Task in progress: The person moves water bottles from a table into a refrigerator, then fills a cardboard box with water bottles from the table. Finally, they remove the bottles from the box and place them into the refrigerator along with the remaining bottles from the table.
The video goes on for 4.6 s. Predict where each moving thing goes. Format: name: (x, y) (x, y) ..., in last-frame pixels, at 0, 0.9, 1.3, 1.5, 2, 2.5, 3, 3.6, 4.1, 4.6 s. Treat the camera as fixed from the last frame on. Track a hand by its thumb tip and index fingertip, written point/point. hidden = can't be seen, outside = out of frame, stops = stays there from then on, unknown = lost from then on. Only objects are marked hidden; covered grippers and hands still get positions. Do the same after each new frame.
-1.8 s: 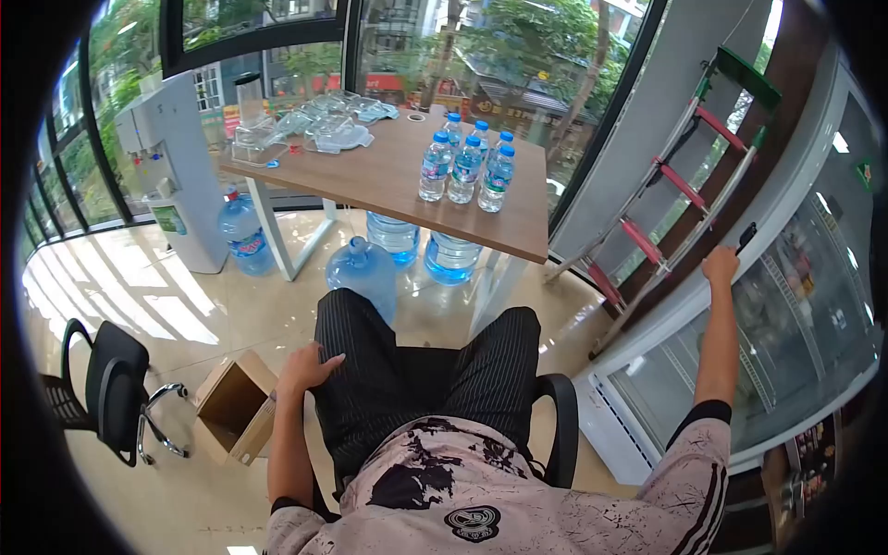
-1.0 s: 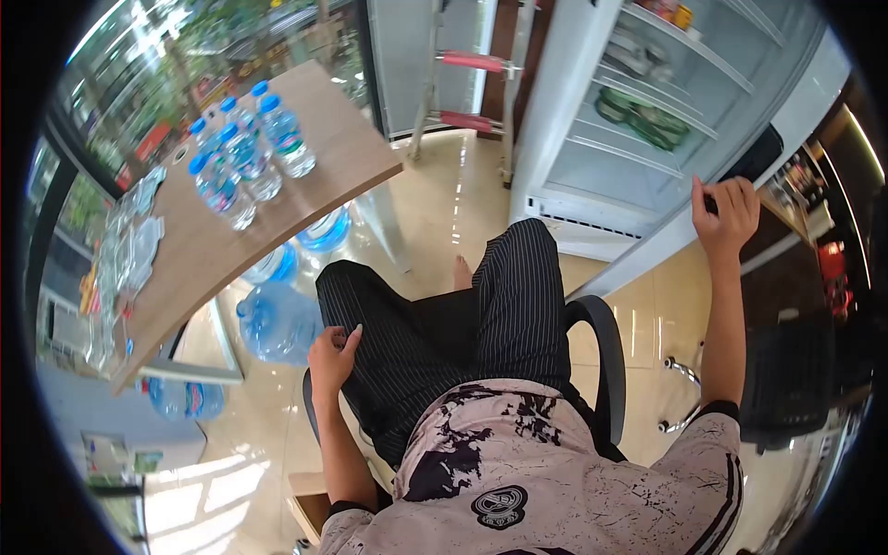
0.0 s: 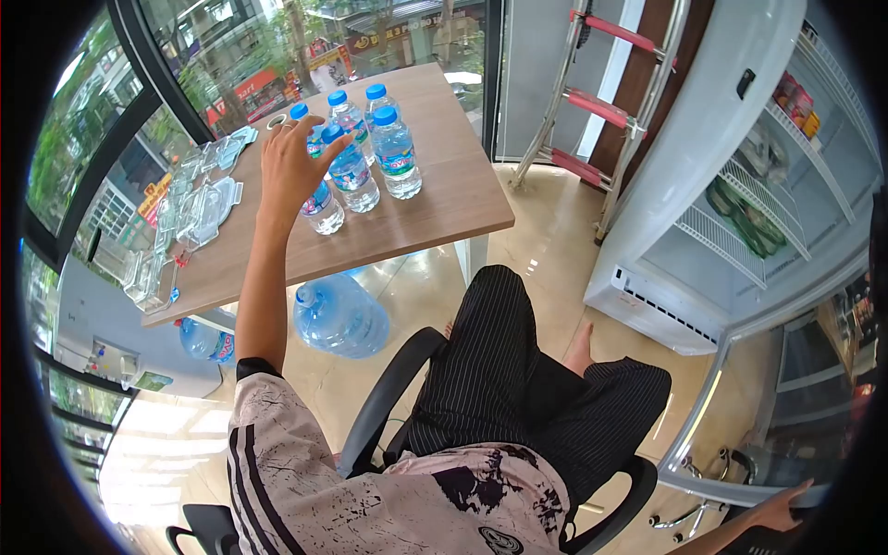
small blue-capped water bottle: (318, 203) (324, 197) (417, 211) (584, 244) (674, 220) (708, 210) (701, 198) (707, 197) (714, 193) (714, 193)
small blue-capped water bottle: (351, 171) (357, 178) (460, 205) (610, 240) (742, 245) (724, 214) (714, 207) (718, 206) (726, 201) (726, 201)
small blue-capped water bottle: (395, 154) (389, 148) (558, 212) (666, 255) (754, 303) (753, 240) (729, 219) (730, 217) (737, 211) (737, 211)
left hand: (345, 137)/(318, 119) (347, 147)/(325, 140) (454, 171)/(430, 157) (616, 220)/(606, 193) (747, 245)/(749, 231) (733, 212)/(732, 197) (730, 199)/(726, 179) (730, 195)/(725, 175) (533, 312)/(536, 294) (337, 100)/(315, 79)

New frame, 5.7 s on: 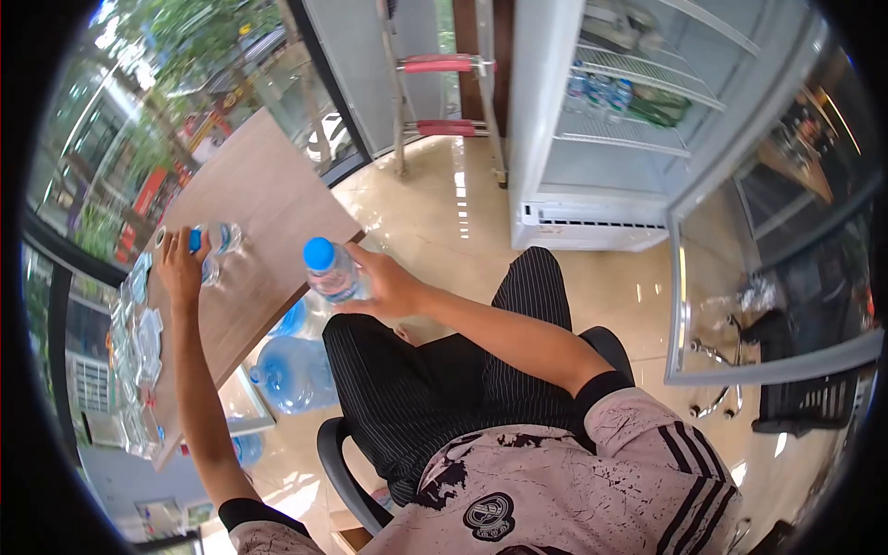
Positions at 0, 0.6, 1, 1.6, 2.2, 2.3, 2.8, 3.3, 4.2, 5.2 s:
glass refrigerator door: (777, 222) (777, 222) (777, 222) (777, 222) (777, 222) (777, 222) (777, 222) (777, 222) hidden (655, 128)
small blue-capped water bottle: (203, 268) (370, 173) (585, 157) (613, 108) (588, 108) (590, 108) (590, 109) (598, 101) hidden hidden
small blue-capped water bottle: (218, 239) (391, 158) (589, 163) (621, 112) (600, 105) (601, 105) stops
small blue-capped water bottle: (334, 273) (532, 260) (599, 264) (684, 169) (632, 111) stops
left hand: (201, 231)/(187, 232) (382, 134)/(362, 122) (596, 142)/(592, 127) (626, 104)/(621, 94) (611, 97)/(594, 83) (615, 96)/(597, 84) (616, 94)/(596, 80) (613, 97)/(590, 83) unknown
right hand: (339, 312)/(334, 256) (524, 291)/(531, 256) (581, 288)/(596, 259) (661, 178)/(677, 172) (616, 123)/(631, 113) (615, 124)/(629, 114) (612, 133)/(629, 124) (634, 187)/(663, 172) unknown

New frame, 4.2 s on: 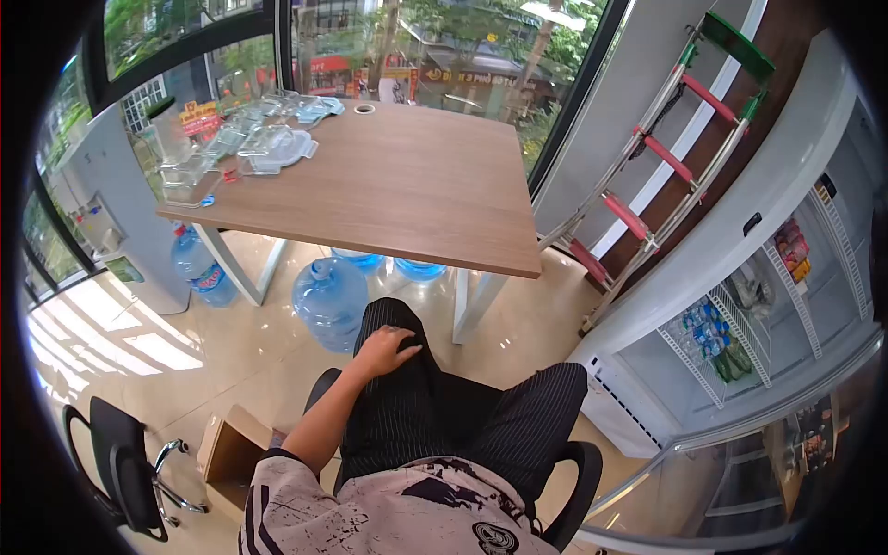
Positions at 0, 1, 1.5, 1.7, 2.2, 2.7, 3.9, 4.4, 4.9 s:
glass refrigerator door: hidden (720, 349) hidden hidden hidden (700, 335) (763, 327) stops

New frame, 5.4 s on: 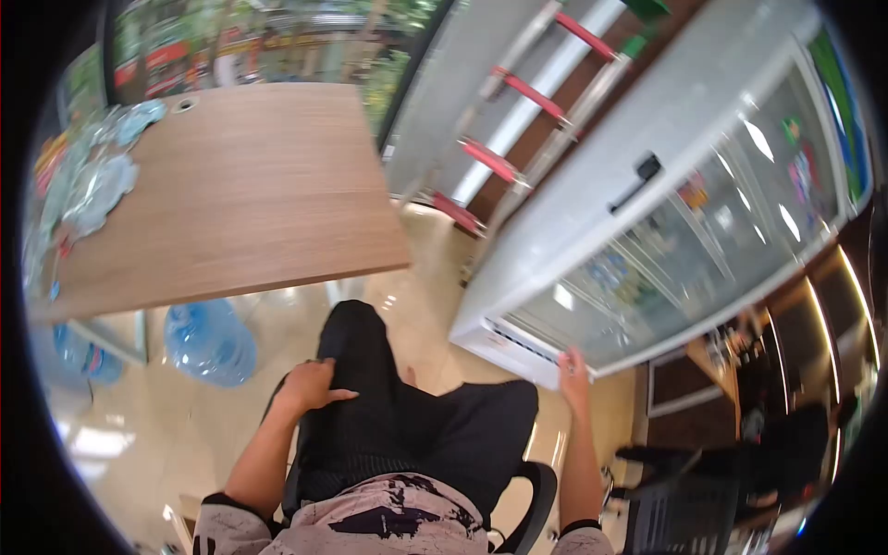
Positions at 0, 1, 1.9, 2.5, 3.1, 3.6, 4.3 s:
left hand: (352, 394)/(324, 364) (301, 493)/(246, 456) (299, 488)/(244, 451) (327, 436)/(300, 379) (357, 410)/(348, 357) (354, 411)/(341, 358) (290, 414)/(265, 416)
right hand: (561, 357)/(572, 348) (606, 194)/(609, 194) (512, 267)/(524, 267) (497, 387)/(513, 379) (524, 422)/(539, 419) (523, 415)/(536, 413) (567, 254)/(580, 245)

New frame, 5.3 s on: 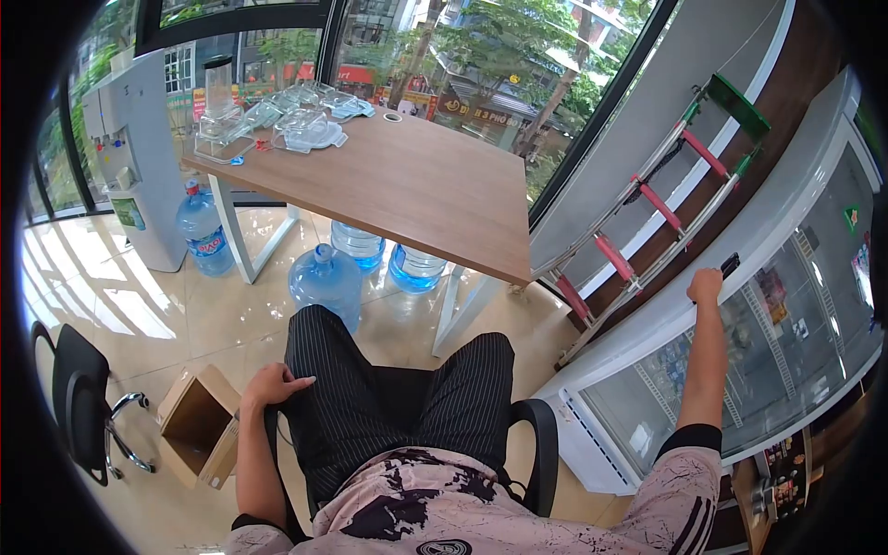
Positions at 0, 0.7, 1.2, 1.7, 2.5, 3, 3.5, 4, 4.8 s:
glass refrigerator door: (756, 326) (756, 326) (743, 328) (747, 311) (747, 337) (745, 390) (730, 479) (754, 497) (724, 535)
left hand: (311, 383)/(286, 389) (350, 365)/(322, 365) (401, 350)/(377, 348) (440, 352)/(419, 342) (396, 348)/(370, 339) (328, 358)/(306, 361) (319, 362)/(298, 361) (380, 343)/(359, 334) (552, 397)/(554, 384)
right hand: (694, 287)/(699, 281) (697, 293)/(702, 292) (697, 303)/(702, 301) (695, 297)/(698, 302) (691, 346)/(698, 348) (701, 373)/(703, 383) (715, 469)/(722, 474) unknown

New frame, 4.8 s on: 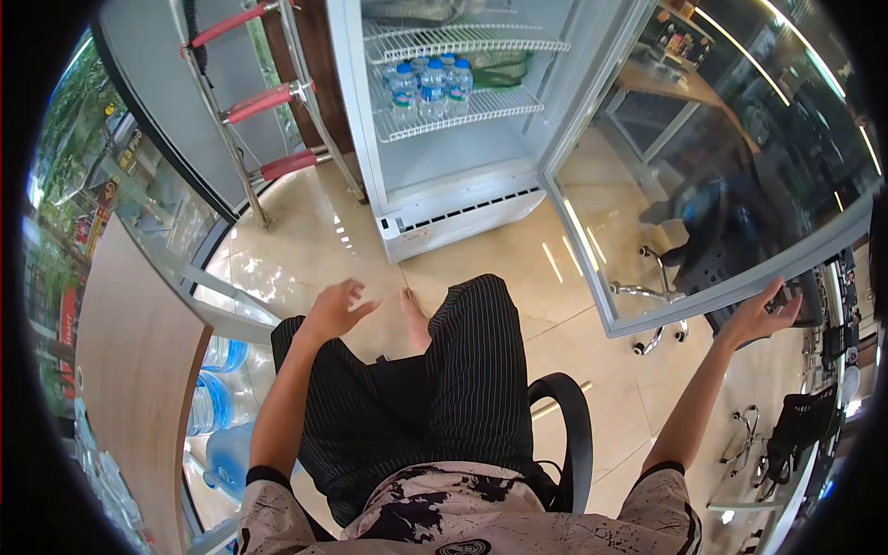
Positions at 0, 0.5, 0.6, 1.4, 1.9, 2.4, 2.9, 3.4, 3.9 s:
glass refrigerator door: (708, 166) (657, 157) stops
small blue-capped water bottle: hidden hidden hidden hidden hidden hidden hidden (412, 62) (424, 81)
small blue-capped water bottle: (404, 96) (404, 96) (392, 101) (245, 199) (134, 327) (106, 405) stops
small blue-capped water bottle: (433, 92) (433, 92) (433, 92) (447, 96) (138, 264) (92, 368) (97, 373) stops
small blue-capped water bottle: (459, 87) (459, 87) (459, 87) (483, 94) (171, 233) (104, 336) (101, 345) stops
left hand: (375, 306)/(360, 290) (434, 99)/(428, 74) (431, 85)/(425, 60) (445, 99)/(429, 82) (126, 241)/(105, 229) (75, 353)/(71, 360) (75, 363)/(61, 353) (346, 207)/(337, 182) (425, 63)/(414, 46)
right hand: (777, 277)/(792, 289) (484, 135)/(507, 117) (466, 116)/(492, 96) (458, 109)/(479, 81) (175, 268)/(169, 213) (108, 350)/(102, 319) (147, 357)/(130, 292) (435, 170)/(444, 163) (449, 92)/(470, 82)

